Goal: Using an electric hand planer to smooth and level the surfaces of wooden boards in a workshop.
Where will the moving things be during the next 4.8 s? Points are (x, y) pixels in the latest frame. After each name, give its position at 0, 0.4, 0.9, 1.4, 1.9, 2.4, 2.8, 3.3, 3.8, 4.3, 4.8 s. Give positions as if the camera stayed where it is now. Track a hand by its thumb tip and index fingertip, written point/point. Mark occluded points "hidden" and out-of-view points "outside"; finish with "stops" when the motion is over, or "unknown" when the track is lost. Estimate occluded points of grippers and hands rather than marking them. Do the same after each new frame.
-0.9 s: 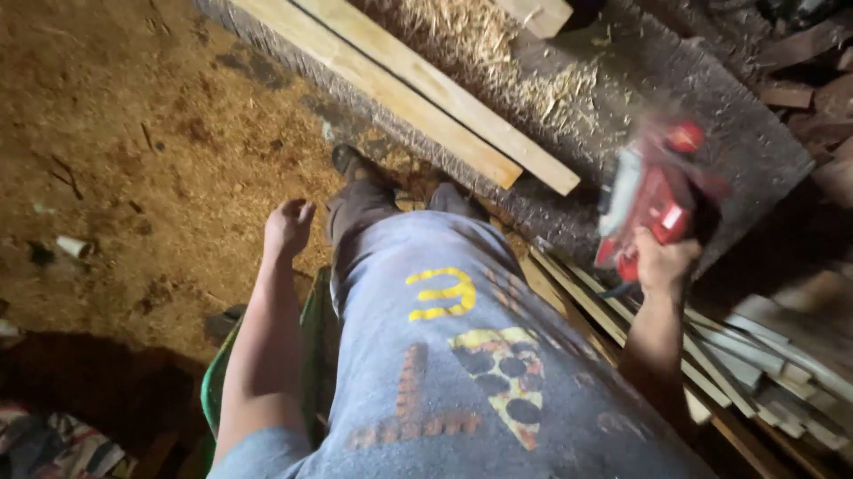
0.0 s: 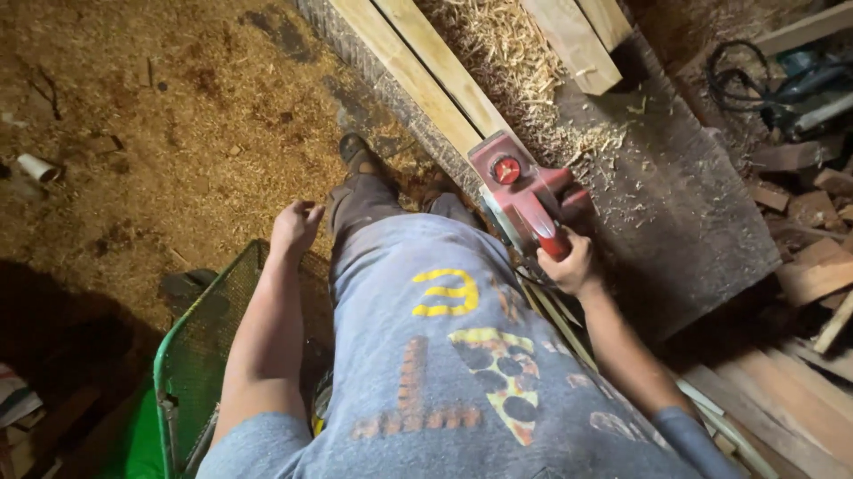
red electric hand planer: (528, 200) (477, 129) (382, 7) outside outside outside outside outside (674, 172) (651, 287) (644, 286)
left hand: (322, 207)/(312, 204) (323, 186)/(313, 183) (290, 152)/(284, 153) (186, 18)/(194, 32) outside outside outside outside (185, 41)/(200, 40) (480, 113)/(443, 112) (483, 100)/(442, 101)
right hand: (538, 252)/(549, 242) (491, 181)/(502, 173) (404, 65)/(410, 59) outside outside outside outside outside (678, 181)/(659, 198) (644, 302)/(640, 305) (652, 295)/(667, 308)

